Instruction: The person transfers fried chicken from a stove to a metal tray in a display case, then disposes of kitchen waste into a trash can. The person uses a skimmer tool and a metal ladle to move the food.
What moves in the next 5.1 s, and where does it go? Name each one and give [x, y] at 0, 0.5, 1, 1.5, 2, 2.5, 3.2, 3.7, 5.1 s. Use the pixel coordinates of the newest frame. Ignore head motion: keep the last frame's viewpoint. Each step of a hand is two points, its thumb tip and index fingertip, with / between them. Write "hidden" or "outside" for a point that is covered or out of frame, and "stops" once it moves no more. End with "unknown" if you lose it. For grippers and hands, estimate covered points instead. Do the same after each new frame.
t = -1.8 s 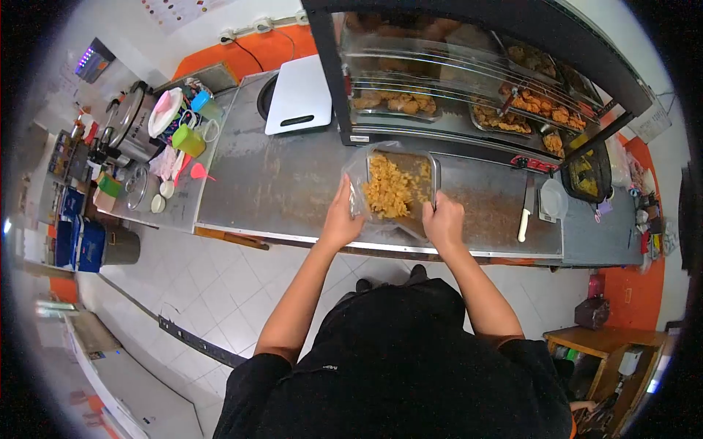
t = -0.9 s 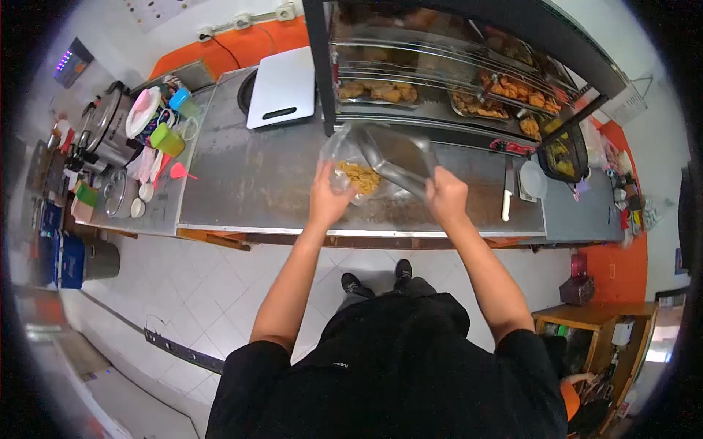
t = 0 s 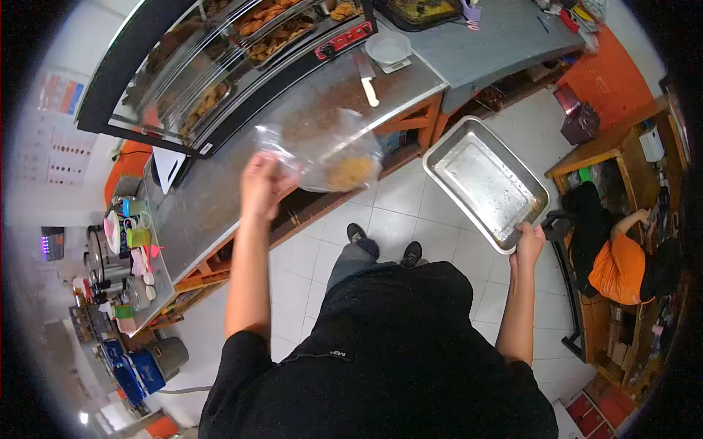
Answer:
rectangular steel tray: [485, 183] [494, 211] [452, 200] [458, 167] [428, 132] [322, 203] [207, 328] [188, 390] outside
clear plastic bag: [326, 154] [348, 171] hidden hidden hidden hidden hidden hidden hidden
sliding glass display door: [181, 71] [181, 71] [181, 71] [193, 75] [254, 28] [286, 0] [286, 0] hidden hidden
left hand: [277, 157]/[279, 158] [337, 179]/[334, 177] [351, 171]/[347, 165] [249, 32]/[221, 32] [294, 28]/[275, 12] [337, 345]/[333, 346] [263, 394]/[263, 393] [269, 411]/[272, 411] outside
right hand: [520, 225]/[523, 216] [523, 249]/[526, 243] [494, 237]/[496, 230] [490, 204]/[494, 197] [479, 133]/[472, 126] [354, 180]/[343, 177] [205, 320]/[203, 318] [177, 380]/[177, 380] [166, 434]/[167, 434]

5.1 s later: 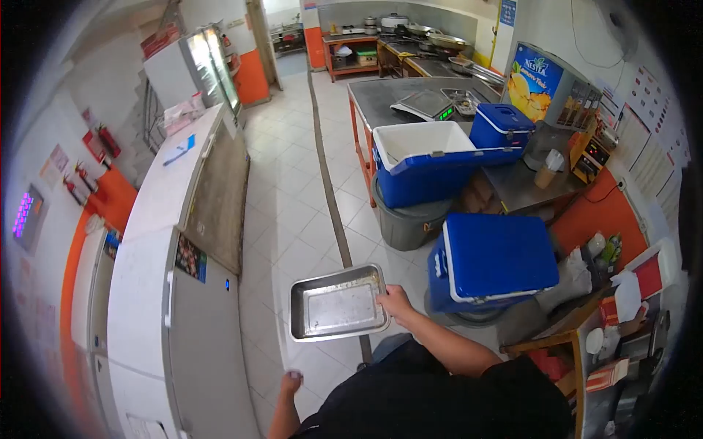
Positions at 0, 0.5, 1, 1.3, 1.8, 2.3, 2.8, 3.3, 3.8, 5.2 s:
rectangular steel tray: [339, 303] [320, 129] [352, 98] [404, 85] [458, 101] [463, 97] stops
left hand: [300, 374]/[297, 374] [274, 264]/[274, 266] [264, 191]/[264, 194] [272, 112]/[272, 112] [293, 105]/[293, 107] [294, 83]/[294, 85] [351, 52]/[353, 53] [360, 50]/[359, 51] [397, 37]/[397, 39] [393, 37]/[393, 38]
right hand: [377, 300]/[376, 299] [336, 140]/[336, 140] [356, 98]/[360, 97] [395, 81]/[400, 84] [440, 88]/[439, 93] [400, 69]/[399, 72] [377, 67]/[380, 68] [401, 43]/[402, 45] [408, 37]/[410, 39] [411, 41]/[415, 40]

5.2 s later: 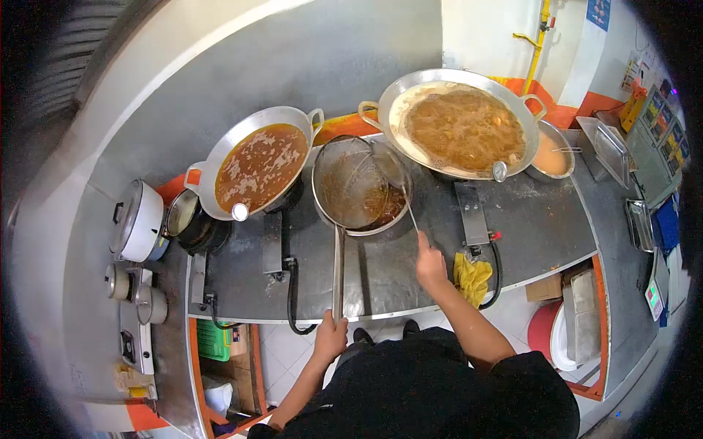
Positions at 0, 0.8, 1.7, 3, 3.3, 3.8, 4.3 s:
small round skimmer with thin handle: [387, 167] [361, 157] [239, 161] [233, 169] [285, 152] [339, 183] [297, 131]
left hand: [345, 322]/[338, 321] [330, 339]/[324, 336] [254, 295]/[267, 299] [273, 275]/[280, 280] [275, 280]/[273, 284] [272, 275]/[281, 279] [265, 275]/[275, 278]
right hand: [426, 253]/[423, 232] [471, 228]/[451, 204] [265, 183]/[271, 183] [282, 203]/[284, 189] [338, 220]/[341, 199] [393, 259]/[382, 233] [351, 217]/[344, 195]

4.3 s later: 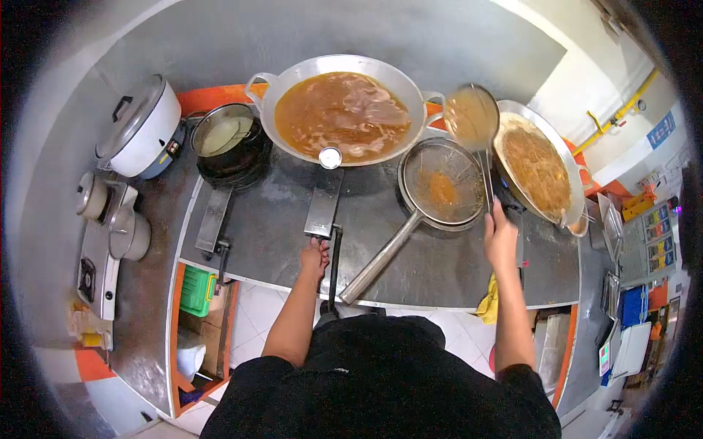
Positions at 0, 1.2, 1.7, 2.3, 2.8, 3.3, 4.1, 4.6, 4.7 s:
small round skimmer with thin handle: [471, 116] [292, 115] [309, 109] [461, 147] [477, 147] [385, 95] [285, 114] [414, 97] [459, 125]
left hand: [311, 237]/[324, 244] [311, 238]/[323, 242] [318, 239]/[321, 244] [306, 240]/[314, 249] [271, 271]/[271, 274] [254, 321]/[265, 327] [271, 369]/[274, 374] [268, 345]/[269, 350] [275, 344]/[273, 347]
right hand: [494, 221]/[495, 199] [352, 151]/[344, 146] [376, 157]/[370, 145] [487, 250]/[486, 224] [498, 253]/[499, 227] [418, 137]/[419, 139] [356, 147]/[348, 137] [464, 200]/[461, 179] [480, 242]/[481, 216]

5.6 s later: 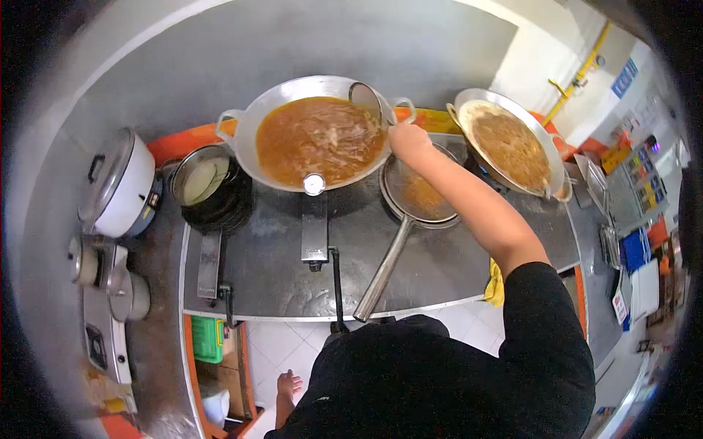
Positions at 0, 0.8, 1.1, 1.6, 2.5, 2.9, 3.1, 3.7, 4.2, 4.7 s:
small round skimmer with thin handle: [367, 104] [263, 144] [289, 147] [432, 167] [351, 115] [295, 144] [264, 146] [364, 85] [339, 144] [265, 152]
left hand: [290, 366]/[294, 371] [308, 405]/[306, 409] [292, 385]/[287, 385] [291, 336]/[291, 342] [289, 383]/[296, 389] [316, 415]/[320, 424] [311, 411]/[316, 418] [302, 376]/[301, 378] [309, 394]/[308, 395] [311, 401]/[309, 403]
right hand: [398, 137]/[398, 138] [333, 165]/[322, 155] [371, 172]/[359, 164] [485, 251]/[476, 229] [379, 149]/[383, 151] [336, 160]/[328, 159] [335, 163]/[328, 161] [418, 125]/[419, 121] [392, 165]/[389, 164] [342, 171]/[330, 163]

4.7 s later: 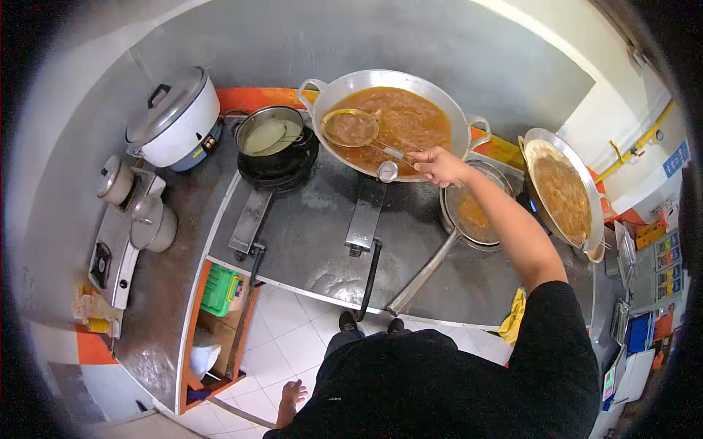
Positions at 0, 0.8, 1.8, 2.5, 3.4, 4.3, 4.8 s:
small round skimmer with thin handle: [349, 127] [524, 180] [591, 212] [575, 176] [601, 211] [571, 210] [563, 195]
left hand: [303, 380]/[300, 382] [298, 338]/[298, 342] [366, 361]/[363, 363] [368, 358]/[363, 359] [354, 353]/[348, 355] unknown
right hand: [418, 167]/[407, 157] [538, 291]/[540, 262] [606, 238]/[604, 240] [591, 213]/[586, 206] [614, 237]/[611, 230] [601, 239]/[593, 234] [590, 225]/[583, 219]

